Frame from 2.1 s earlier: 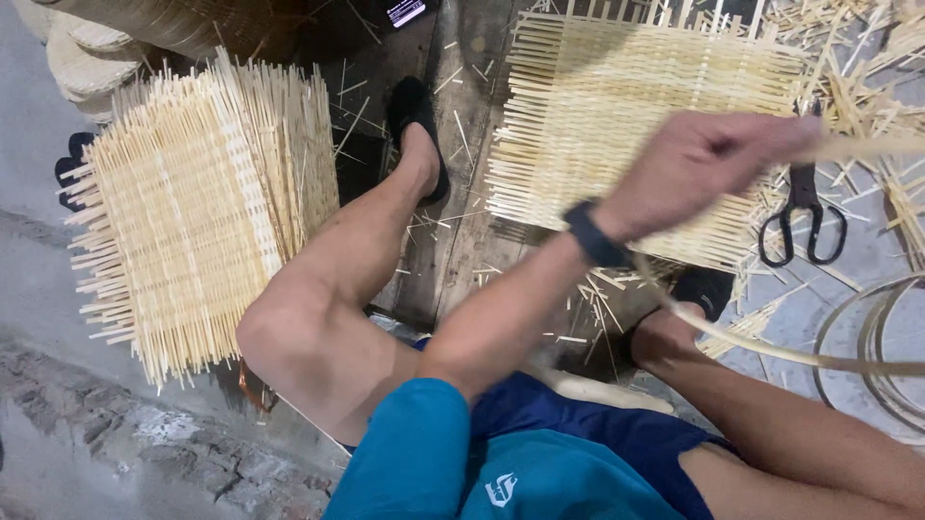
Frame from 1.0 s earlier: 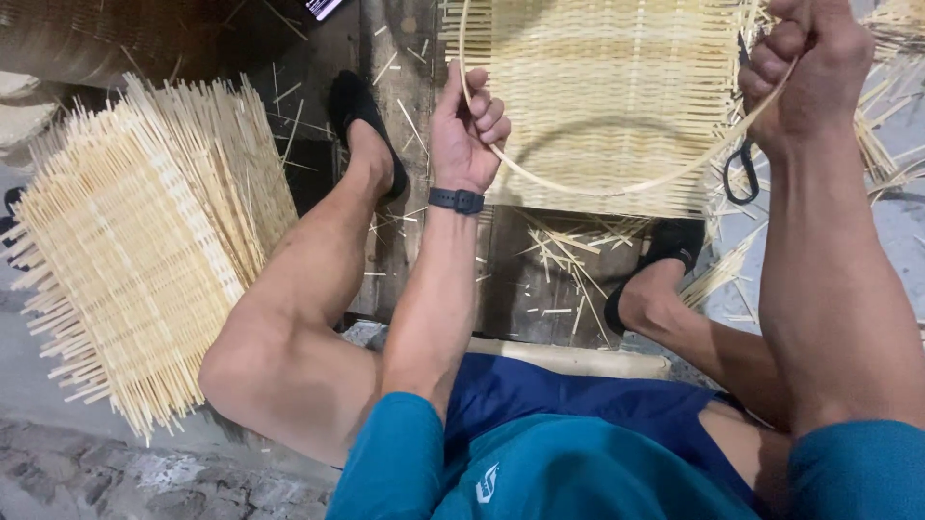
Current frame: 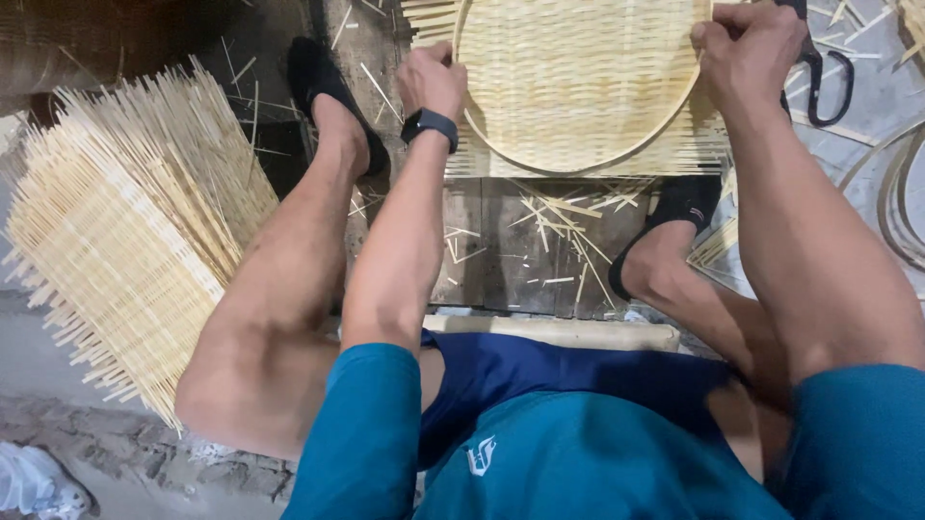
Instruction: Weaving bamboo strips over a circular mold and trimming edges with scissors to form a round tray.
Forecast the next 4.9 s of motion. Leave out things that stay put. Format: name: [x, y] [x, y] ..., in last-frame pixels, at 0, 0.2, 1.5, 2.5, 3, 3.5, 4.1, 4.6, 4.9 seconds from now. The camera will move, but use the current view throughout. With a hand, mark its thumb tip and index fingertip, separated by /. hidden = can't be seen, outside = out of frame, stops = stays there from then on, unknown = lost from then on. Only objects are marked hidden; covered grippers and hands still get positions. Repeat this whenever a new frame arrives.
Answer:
woven bamboo mat: [581, 52] [581, 52] [581, 52] [595, 29] [593, 32] [597, 46] [581, 65] stops
left hand: [454, 67]/[452, 48] [455, 61]/[452, 46] [463, 71]/[459, 68] outside outside outside outside outside outside
right hand: [710, 35]/[713, 15] [703, 34]/[708, 14] [695, 51]/[708, 45] [531, 167]/[540, 101] [530, 168]/[535, 107] [535, 137]/[544, 96] outside outside outside

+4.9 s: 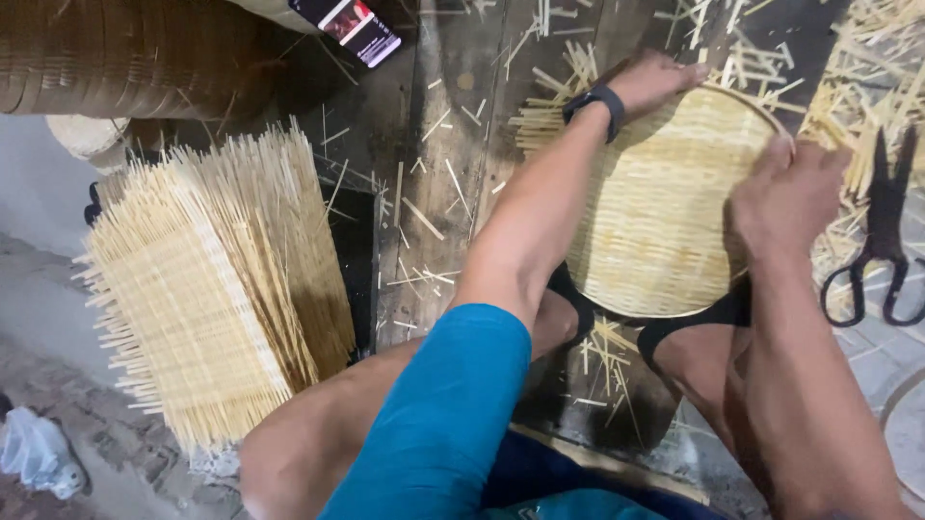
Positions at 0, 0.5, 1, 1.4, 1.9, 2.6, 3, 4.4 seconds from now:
thin bamboo hoop: [679, 201] [681, 200] [687, 214] [697, 205] [676, 122] [695, 204] [729, 199] [692, 235]
woven bamboo mat: [679, 201] [681, 200] [673, 214] [687, 206] [676, 119] [695, 199] [738, 196] [691, 232]
round wooden mold: hidden hidden hidden hidden hidden hidden [727, 199] [692, 235]
large black scissors: [883, 235] [883, 235] [883, 235] [883, 235] [883, 235] [883, 235] [883, 235] [886, 278]
left hand: [708, 70]/[684, 87] [706, 68]/[668, 99] [619, 105]/[606, 106] [612, 94]/[606, 115] [567, 112]/[560, 103] [559, 142]/[564, 154] [558, 143]/[582, 138] [683, 294]/[755, 196]
right hand: [780, 141]/[791, 140] [805, 113]/[780, 162] [657, 88]/[693, 124] [706, 94]/[718, 89] [911, 198]/outside [816, 226]/[820, 240] [909, 249]/[868, 225] [848, 303]/[901, 330]

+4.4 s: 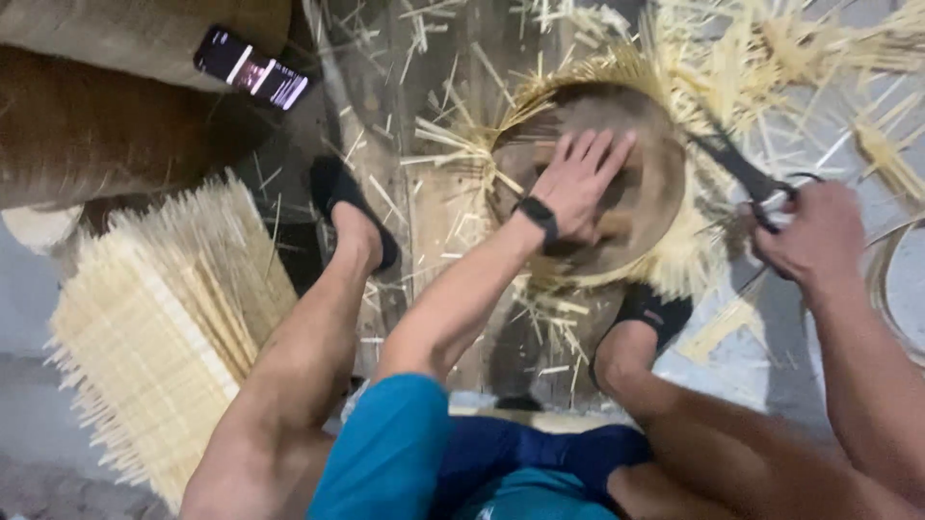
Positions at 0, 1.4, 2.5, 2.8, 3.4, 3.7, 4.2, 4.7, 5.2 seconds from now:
thin bamboo hoop: [587, 181] [572, 175] [576, 180] [567, 180] [575, 178] [571, 183] [562, 188] [561, 192] [565, 195]
woven bamboo mat: [590, 181] [571, 171] [576, 178] hidden hidden hidden hidden hidden hidden
round wooden mold: [587, 181] [572, 175] [576, 180] [567, 180] [575, 178] [571, 183] [562, 188] [561, 192] [565, 195]
large black scissors: [752, 176] [691, 178] [693, 147] [716, 156] [705, 141] [690, 140] [688, 138] [670, 139] [674, 150]
left hand: [598, 238]/[623, 132] [634, 181]/[560, 115] [642, 199]/[554, 132] [625, 217]/[564, 131] [605, 238]/[595, 143] [583, 239]/[598, 154] [558, 235]/[601, 179] [547, 247]/[595, 202] [549, 233]/[593, 224]
right hand: [743, 213]/[794, 226] [719, 224]/[746, 230] [703, 194]/[756, 193] [734, 184]/[760, 188] [717, 183]/[762, 181] [724, 187]/[752, 178] [722, 171]/[745, 173] [700, 159]/[723, 162] [684, 168]/[715, 165]

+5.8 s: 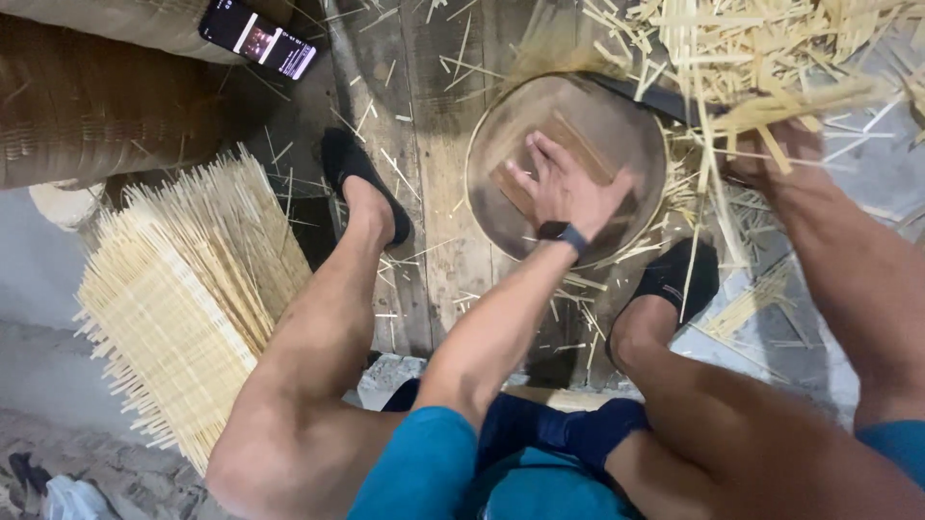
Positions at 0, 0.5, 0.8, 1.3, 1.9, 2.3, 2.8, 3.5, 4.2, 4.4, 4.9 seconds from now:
thin bamboo hoop: [568, 170] [566, 170] [567, 167] [567, 170] [568, 176] [565, 170] [555, 170] [569, 176] [569, 187] [575, 186] [575, 192]
round wooden mold: [568, 170] [566, 170] [567, 167] [567, 170] [568, 176] [565, 170] [555, 170] [570, 178] [571, 190] stops
large black scissors: [679, 105] [661, 102] [689, 112] [691, 117] [678, 113] [746, 83] [756, 174] [832, 105] stops
left hand: [625, 170]/[529, 134] [620, 202]/[549, 129] [609, 223]/[571, 127] [586, 238]/[590, 144] [558, 239]/[604, 166] [551, 214]/[598, 173] [551, 228]/[595, 168] [576, 69]/[556, 70] [613, 90]/[600, 88] [502, 112]/[497, 137] [495, 149]/[485, 150]
right hand: [734, 133]/[754, 134] [814, 147]/[836, 141] [742, 132]/[761, 126] [725, 165]/[756, 125] [705, 149]/[748, 135] [745, 139]/[772, 118] [785, 197]/[827, 208] [802, 161]/[831, 152] [659, 171]/[667, 172] [664, 201]/[680, 190] [666, 203]/[671, 206]

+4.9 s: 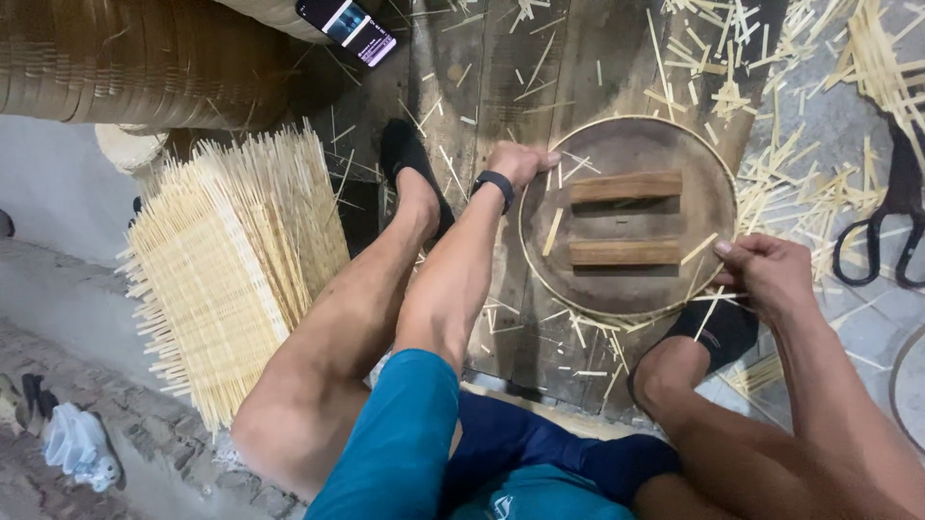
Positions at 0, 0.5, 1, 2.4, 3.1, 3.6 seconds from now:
thin bamboo hoop: [629, 217] [645, 195] [642, 194] [695, 176] [548, 113] [645, 154]
woven bamboo mat: hidden hidden hidden [700, 170] [548, 113] [645, 154]
round wooden mold: [629, 217] [645, 195] [642, 193] [686, 197] [697, 205] [723, 250]
left hand: [557, 159]/[545, 158] [555, 227]/[556, 237] [586, 268]/[588, 263] [641, 215]/[634, 168] [418, 86]/[432, 87] [547, 83]/[546, 92]
right hand: [720, 247]/[723, 250] [724, 249]/[720, 258] [702, 266]/[702, 269] [672, 227]/[661, 203] [724, 232]/[693, 220] [700, 285]/[696, 286]

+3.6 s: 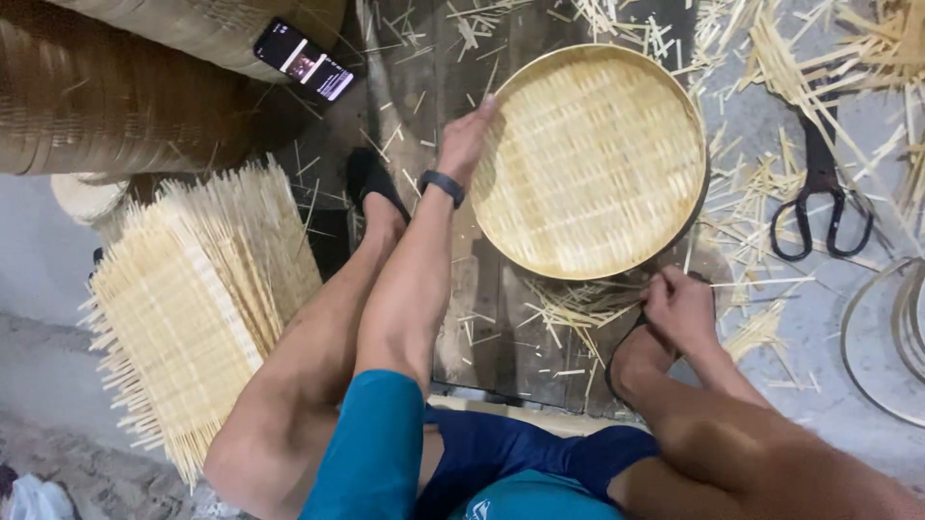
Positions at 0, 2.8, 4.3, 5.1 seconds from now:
round wooden mold: [668, 243] [668, 243] [612, 177] hidden
woven bamboo mat: [171, 335] [171, 335] [169, 343] [599, 205]
left hand: [491, 101]/[493, 110] [354, 56]/[361, 41] [236, 319]/[205, 316] [576, 315]/[598, 279]
right hand: [651, 277]/[648, 278] [658, 288]/[663, 284] [663, 257]/[655, 267] [788, 197]/[715, 202]

